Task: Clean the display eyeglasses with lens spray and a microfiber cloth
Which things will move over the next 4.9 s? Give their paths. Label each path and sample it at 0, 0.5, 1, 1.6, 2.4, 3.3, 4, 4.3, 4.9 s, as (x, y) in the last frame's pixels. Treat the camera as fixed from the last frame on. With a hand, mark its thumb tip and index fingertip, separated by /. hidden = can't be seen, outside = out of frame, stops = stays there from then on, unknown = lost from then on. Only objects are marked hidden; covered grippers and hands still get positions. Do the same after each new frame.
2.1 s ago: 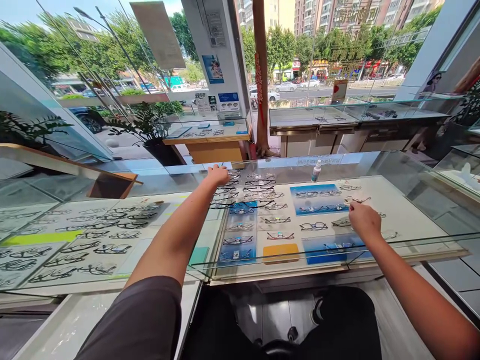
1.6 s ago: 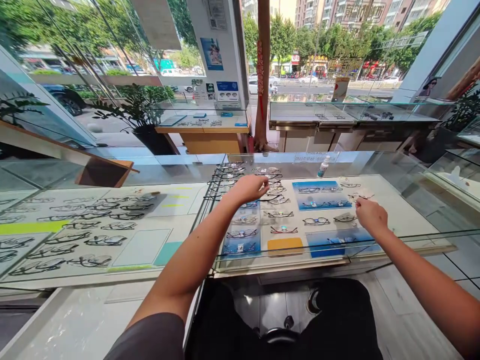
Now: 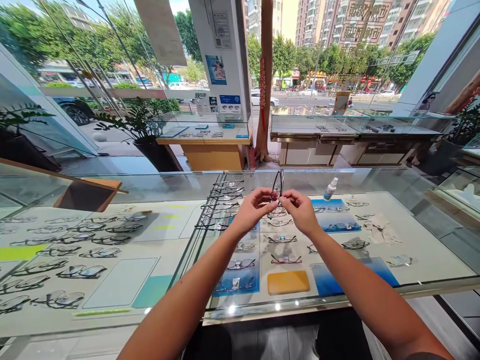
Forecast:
black-framed eyeglasses: (277, 192) (277, 189) (283, 192) (267, 185) (359, 158) (352, 167) (406, 161) (395, 162) (337, 167)
small lens spray bottle: (330, 189) (330, 189) (330, 189) (330, 189) (330, 189) (330, 189) (330, 189) (332, 186) (249, 206)
left hand: (278, 203)/(274, 195) (278, 203)/(274, 193) (284, 212)/(281, 199) (272, 197)/(266, 185) (306, 228)/(303, 233) (334, 253)/(339, 249) (329, 193)/(322, 181) (341, 192)/(334, 185) (250, 194)/(254, 207)
right hand: (280, 197)/(280, 201) (300, 185)/(298, 184) (290, 193)/(309, 178) (293, 205)/(287, 187) (341, 169)/(330, 158) (332, 179)/(322, 166) (387, 167)/(372, 159) (376, 168)/(364, 161) (324, 181)/(312, 179)

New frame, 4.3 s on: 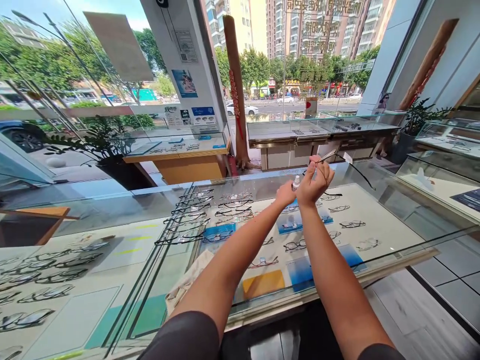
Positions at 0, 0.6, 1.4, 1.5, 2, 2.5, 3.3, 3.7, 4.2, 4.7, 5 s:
black-framed eyeglasses: (330, 157) (281, 167) (218, 222) (218, 222) (230, 209) (267, 178) (267, 180) (266, 179) (265, 181) (265, 182) (248, 193)
small lens spray bottle: (295, 185) (203, 216) (201, 219) (202, 218) (212, 224) (116, 213) (112, 229) (107, 236) stops
beige microfiber cloth: (187, 281) (187, 281) (187, 281) (187, 281) (187, 281) (187, 281) (187, 281) (186, 296) (187, 294) (224, 225) (220, 222)
left hand: (303, 190)/(297, 184) (199, 203)/(209, 216) (207, 212)/(211, 218) (207, 213)/(211, 218) (222, 222)/(223, 223) (135, 212)/(128, 210) (134, 224)/(106, 225) (198, 257)/(194, 257) (198, 256)/(192, 264) (216, 199)/(221, 203) (216, 200)/(226, 205)
right hand: (315, 164)/(309, 159) (270, 182)/(263, 181) (215, 228)/(214, 240) (214, 229)/(213, 241) (228, 211)/(222, 221) (264, 179)/(259, 183) (263, 181)/(259, 186) (263, 180)/(259, 186) (261, 182)/(257, 188) (261, 182)/(257, 187) (246, 193)/(244, 202)

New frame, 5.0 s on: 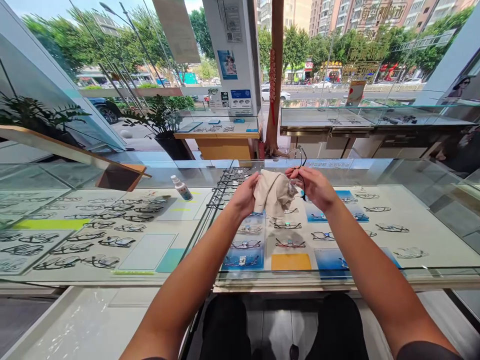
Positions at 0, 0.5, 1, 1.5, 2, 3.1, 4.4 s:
black-framed eyeglasses: (300, 170) (288, 175) (289, 177) (288, 178) (297, 169) (287, 172) (284, 176)
beige microfiber cloth: (274, 192) (267, 187) (267, 193) (272, 194) (279, 197) (278, 202) (271, 199)
left hand: (265, 173)/(271, 180) (272, 181)/(268, 190) (267, 180)/(261, 194) (264, 174)/(259, 190) (278, 186)/(279, 188) (289, 198)/(289, 195) (279, 185)/(277, 199)
right hand: (298, 169)/(294, 178) (289, 177)/(283, 186) (287, 176)/(280, 182) (287, 177)/(282, 186) (292, 173)/(284, 181) (287, 178)/(280, 187) (283, 181)/(270, 178)

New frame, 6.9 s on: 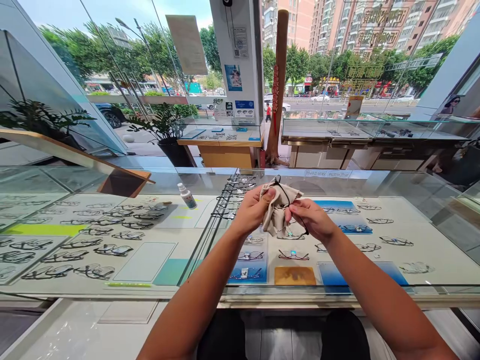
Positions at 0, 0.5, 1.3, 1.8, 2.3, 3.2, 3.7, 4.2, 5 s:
black-framed eyeglasses: (287, 205) (292, 197) (285, 199) (284, 179) (287, 115) (296, 118) stops
beige microfiber cloth: (277, 206) (273, 199) (266, 202) (254, 185) (230, 129) (241, 133) stops
left hand: (278, 190)/(279, 200) (262, 180)/(267, 187) (290, 210)/(282, 179) (286, 193)/(267, 161) (277, 132)/(240, 97) (281, 137)/(260, 110) (279, 137)/(261, 110) (280, 139)/(261, 111) (284, 133)/(266, 101)
right hand: (288, 206)/(286, 222) (293, 201)/(289, 215) (296, 203)/(296, 217) (310, 167)/(299, 176) (306, 152)/(330, 99) (321, 138)/(334, 107) (322, 138)/(334, 105) (327, 139)/(336, 103) (322, 142)/(327, 113)

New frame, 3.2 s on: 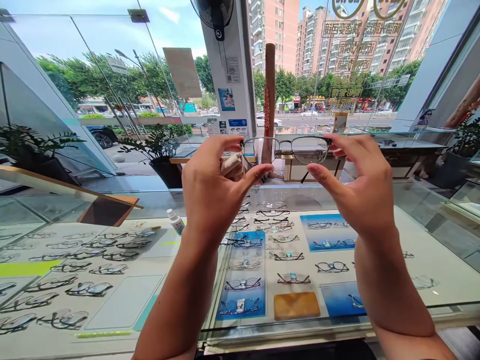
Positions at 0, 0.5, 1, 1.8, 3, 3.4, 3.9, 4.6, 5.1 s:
black-framed eyeglasses: (285, 149) (286, 149) (289, 150) (286, 150) (289, 142) (288, 141) (290, 144) (293, 146) (296, 146)
beige microfiber cloth: (233, 165) (235, 165) (235, 164) (235, 166) (240, 170) (237, 170) (237, 163) (241, 168) (244, 172)
left hand: (272, 167)/(251, 143) (270, 166)/(251, 142) (271, 167)/(252, 142) (274, 163)/(256, 135) (276, 163)/(243, 130) (275, 163)/(246, 132) (273, 160)/(253, 136) (280, 163)/(253, 136) (281, 168)/(251, 133)
right hand: (311, 167)/(320, 137) (312, 168)/(320, 136) (317, 169)/(322, 135) (312, 170)/(315, 142) (324, 158)/(329, 126) (336, 149)/(325, 131) (343, 150)/(329, 130) (345, 143)/(330, 128) (346, 142)/(332, 131)

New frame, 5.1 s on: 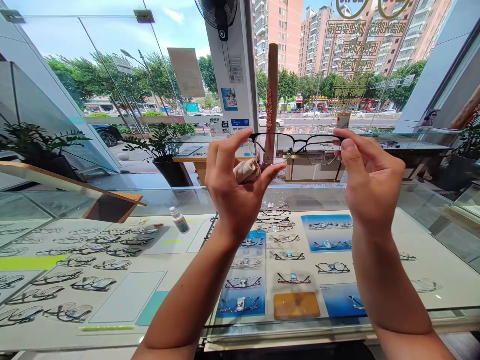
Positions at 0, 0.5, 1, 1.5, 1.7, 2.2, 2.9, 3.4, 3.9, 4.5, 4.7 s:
black-framed eyeglasses: (299, 146) (302, 148) (296, 146) (299, 148) (298, 147) (296, 148) (318, 140) (316, 149) (289, 192) (272, 233) (271, 233)
beige microfiber cloth: (247, 171) (246, 171) (240, 167) (246, 167) (247, 167) (246, 167) (270, 206) (271, 206) (234, 195) (251, 210) (255, 213)
left hand: (283, 168)/(254, 133) (283, 169)/(252, 134) (279, 167)/(250, 134) (279, 165)/(256, 136) (279, 165)/(256, 136) (282, 169)/(252, 137) (285, 155)/(294, 176) (287, 152)/(291, 187) (246, 189)/(242, 195) (256, 207)/(256, 211) (259, 212)/(259, 215)
right hand: (348, 142)/(334, 131) (353, 139)/(338, 132) (348, 139)/(335, 137) (352, 139)/(342, 140) (351, 140)/(344, 142) (347, 141)/(339, 143) (302, 168)/(300, 162) (301, 179)/(297, 173) (290, 203)/(289, 202) (278, 240)/(280, 241) (277, 242)/(279, 243)

